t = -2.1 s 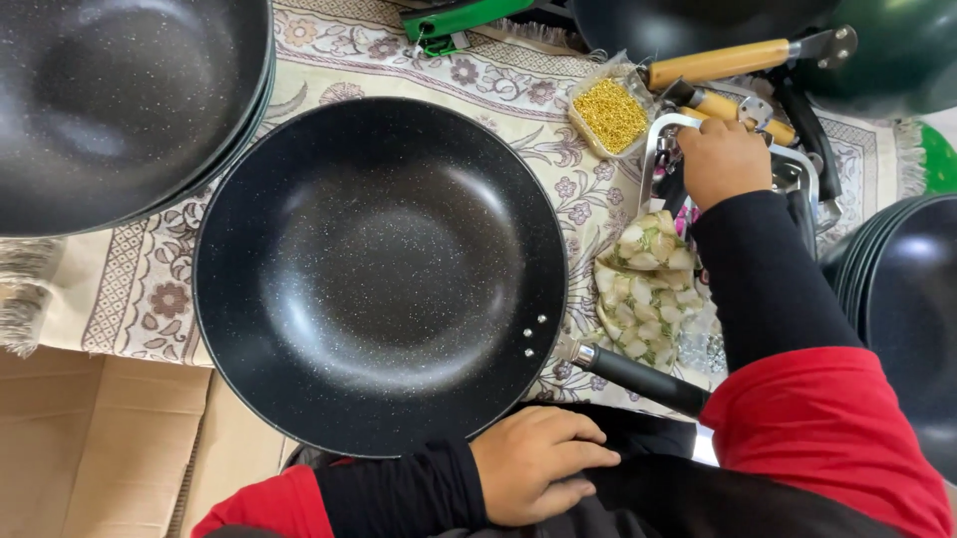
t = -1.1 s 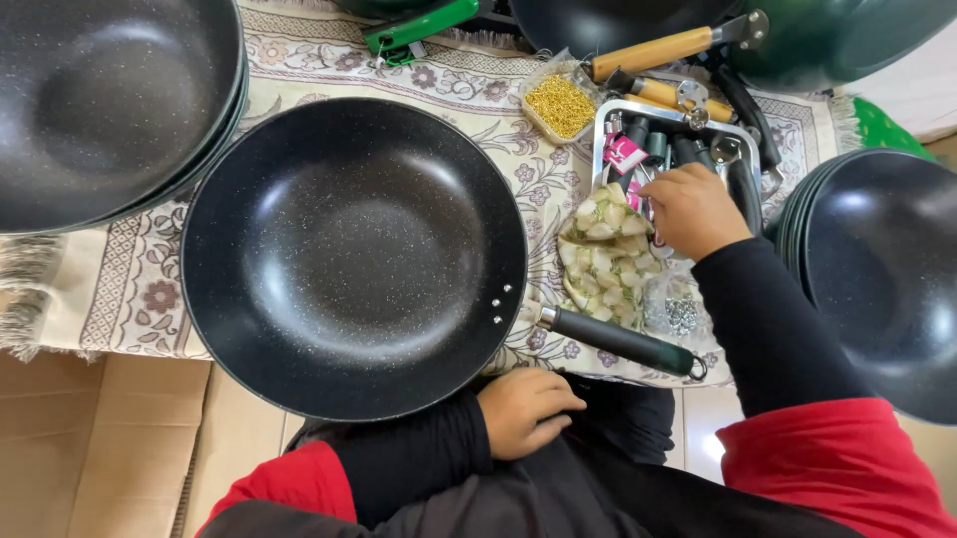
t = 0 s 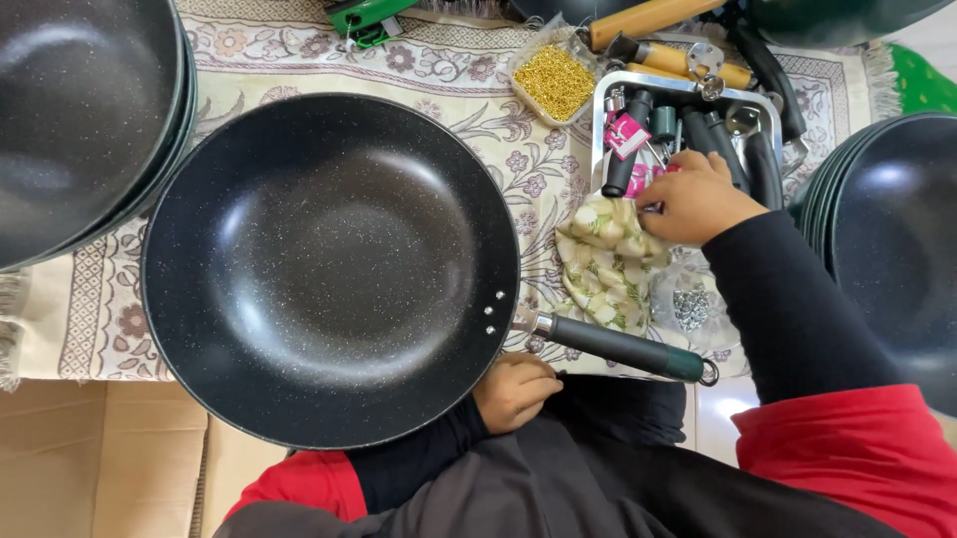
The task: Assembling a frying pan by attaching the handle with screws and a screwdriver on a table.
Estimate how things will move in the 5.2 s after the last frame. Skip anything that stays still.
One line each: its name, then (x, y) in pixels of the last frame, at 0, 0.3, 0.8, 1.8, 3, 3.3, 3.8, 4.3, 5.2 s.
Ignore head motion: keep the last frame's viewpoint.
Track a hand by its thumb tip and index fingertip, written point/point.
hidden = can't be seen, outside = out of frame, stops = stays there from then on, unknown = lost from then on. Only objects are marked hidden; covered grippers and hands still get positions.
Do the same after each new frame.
pink and white paper tag: (644, 182) (651, 188) (743, 185) (577, 447) (467, 396) (461, 375) (453, 376) (445, 377) (460, 490)
small clear box of gold chains: (555, 81) (555, 81) (555, 81) (555, 81) (555, 81) (543, 80) (539, 73) (541, 150) (550, 147)
left hand: (552, 392)/(559, 387) (552, 393)/(561, 384) (546, 384)/(561, 377) (552, 433)/(561, 430) (474, 387)/(467, 398) (469, 375)/(467, 379) (460, 382)/(464, 381) (453, 379)/(454, 381) (468, 474)/(469, 470)
right hand: (636, 218)/(638, 207) (664, 198)/(677, 188) (742, 208)/(742, 212) (569, 444)/(568, 447) (571, 97)/(571, 105) (563, 95)/(576, 100) (530, 111)/(543, 113) (561, 150)/(561, 158) (612, 116)/(609, 117)

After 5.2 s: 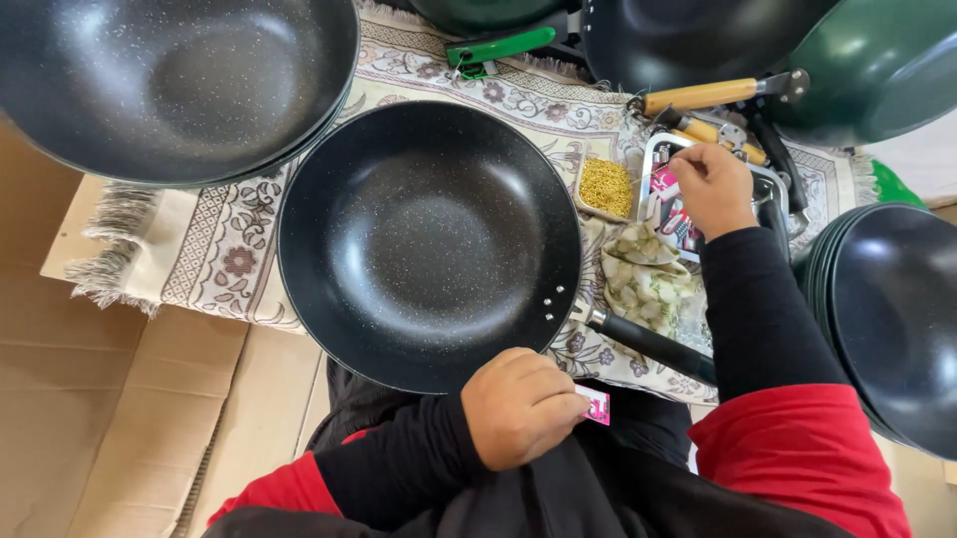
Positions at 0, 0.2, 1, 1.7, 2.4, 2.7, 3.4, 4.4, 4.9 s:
pink and white paper tag: (592, 403) (591, 411) (575, 382) (581, 405) (607, 441) (616, 479) (604, 494) (600, 453) (597, 460)
short gold ball chain: (668, 167) (668, 163) (652, 175) (639, 186) (620, 393) (618, 438) hidden (619, 432) (621, 457)
left hand: (583, 406)/(578, 407) (581, 414)/(576, 412) (566, 384)/(563, 383) (572, 405)/(573, 400) (602, 436)/(597, 426) (607, 467)/(603, 469) (601, 480)/(601, 475) (585, 438)/(598, 440) (576, 442)/(590, 450)
right hand: (679, 162)/(675, 164) (696, 154)/(689, 157) (628, 202)/(635, 206) (659, 181)/(656, 187) (633, 396)/(627, 393) (639, 430)/(635, 428) (588, 458)/(580, 424) (630, 435)/(631, 426) (625, 457)/(628, 447)

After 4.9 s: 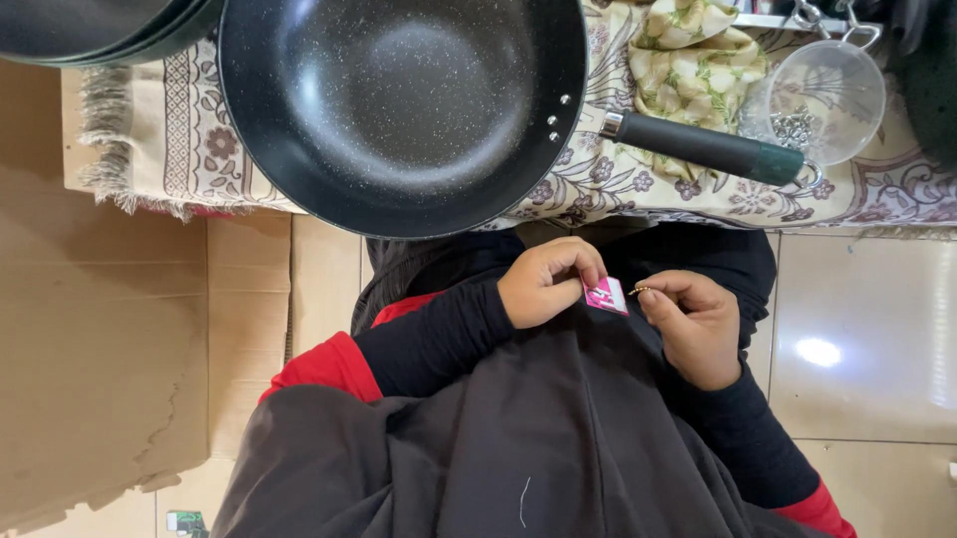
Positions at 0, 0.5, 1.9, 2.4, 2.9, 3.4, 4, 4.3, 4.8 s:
pink and white paper tag: (606, 296) (599, 302) (597, 307) (598, 308) (597, 310) (598, 317) (619, 327) (657, 319) (726, 293)
short gold ball chain: (636, 291) (611, 288) (609, 282) (603, 283) (599, 286) (605, 291) (623, 308) (667, 322) (704, 308)
left hand: (583, 281)/(596, 286) (583, 274)/(605, 269) (594, 285)/(606, 262) (592, 285)/(604, 262) (593, 289)/(602, 260) (596, 281)/(604, 259) (614, 307)/(620, 302) (646, 314)/(656, 310) (728, 307)/(701, 303)
right hand: (640, 290)/(644, 279) (612, 292)/(615, 286) (613, 280)/(612, 271) (607, 285)/(605, 276) (606, 287)/(602, 276) (614, 287)/(606, 285) (637, 311)/(631, 301) (684, 321)/(678, 294) (714, 308)/(712, 287)

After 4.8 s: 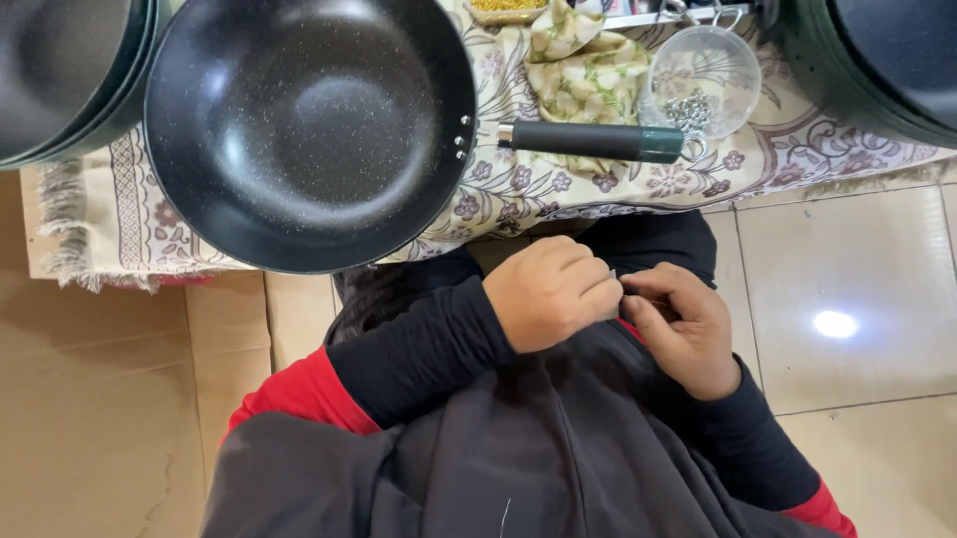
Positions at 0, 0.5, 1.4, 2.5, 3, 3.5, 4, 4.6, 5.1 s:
pink and white paper tag: (615, 278) (640, 259) (673, 236) (680, 200) (631, 231) (647, 238) (661, 217) (664, 209) (645, 240)
short gold ball chain: (622, 296) (645, 267) (681, 220) (666, 213) (647, 228) (653, 236) (661, 217) (668, 202) (658, 221)
left hand: (615, 290)/(600, 291) (650, 273)/(643, 273) (664, 222)/(671, 207) (666, 208)/(662, 204) (633, 205)/(633, 200) (648, 199)/(647, 197) (668, 184)/(665, 182) (661, 177)/(659, 190) (647, 205)/(646, 206)
right hand: (631, 295)/(625, 275) (645, 288)/(644, 276) (692, 225)/(693, 220) (667, 213)/(669, 208) (660, 242)/(656, 229) (663, 264)/(662, 248) (665, 230)/(674, 216) (675, 205)/(674, 200) (668, 215)/(674, 217)

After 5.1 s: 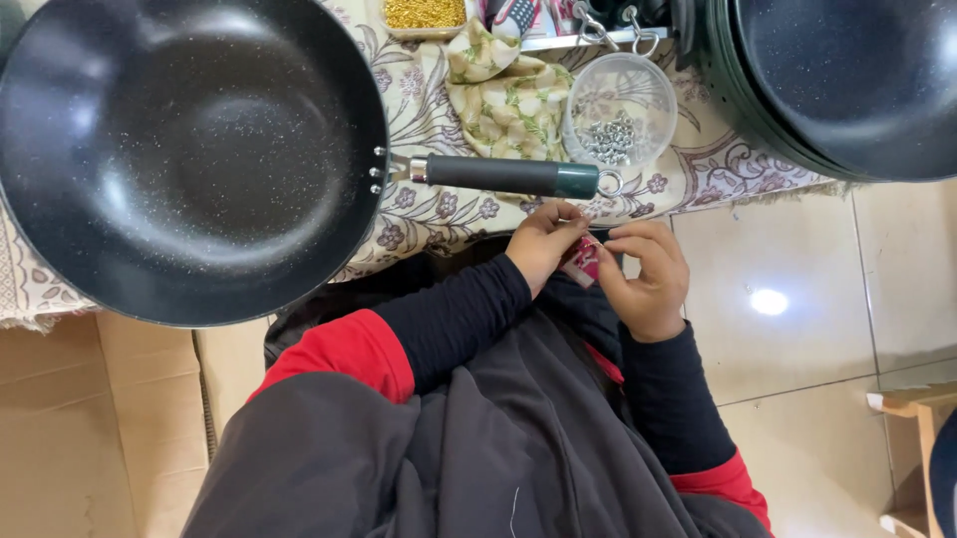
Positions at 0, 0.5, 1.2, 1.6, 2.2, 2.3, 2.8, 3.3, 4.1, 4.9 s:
pink and white paper tag: (583, 260) (597, 246) (593, 225) (606, 222) (609, 227) (607, 227) (608, 237) stops
short gold ball chain: (595, 241) (619, 247) (620, 242) (627, 230) (620, 205) (617, 204) (614, 215) (609, 210) stops
left hand: (586, 221)/(586, 220) (598, 205)/(597, 203) (588, 200)/(592, 207) (621, 199)/(617, 200) (627, 195)/(613, 188) (628, 199)/(617, 192) (620, 218)/(614, 206) (612, 210)/(604, 204) (597, 222)/(598, 206) (592, 244)/(609, 214)
right hand: (602, 239)/(608, 242) (626, 251)/(633, 248) (642, 250)/(653, 248) (649, 227)/(653, 228) (626, 203)/(626, 185) (624, 201)/(617, 185) (618, 207)/(608, 192) (614, 208)/(602, 194) stops

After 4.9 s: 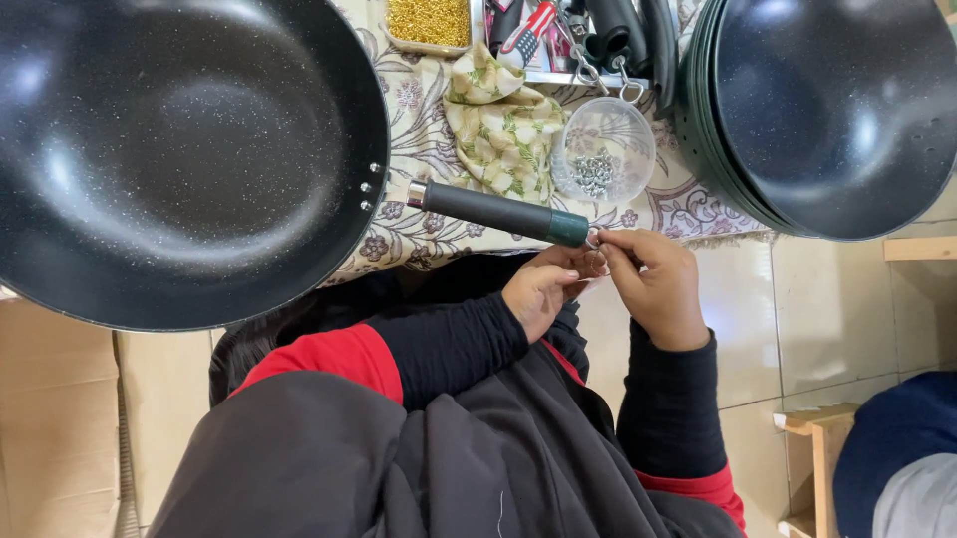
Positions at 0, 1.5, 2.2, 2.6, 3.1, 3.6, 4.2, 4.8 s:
pink and white paper tag: (589, 273) (603, 281) (598, 265) (595, 256) (610, 254) (602, 244) (605, 252) hidden
short gold ball chain: (595, 247) (597, 243) (601, 242) (612, 246) (617, 250) (627, 249) (625, 256) (619, 263)
left hand: (577, 274)/(594, 246) (571, 284)/(596, 245) (578, 285)/(598, 240) (578, 297)/(590, 290) (611, 241)/(618, 242) (619, 248)/(615, 245) (619, 258)/(619, 255) (620, 258)/(616, 253)
right hand: (607, 244)/(599, 234) (604, 240)/(592, 224) (611, 236)/(606, 230) (628, 243)/(627, 240) (630, 250)/(632, 246) (635, 250)/(640, 247) (630, 261)/(643, 259) (627, 262)/(641, 257)

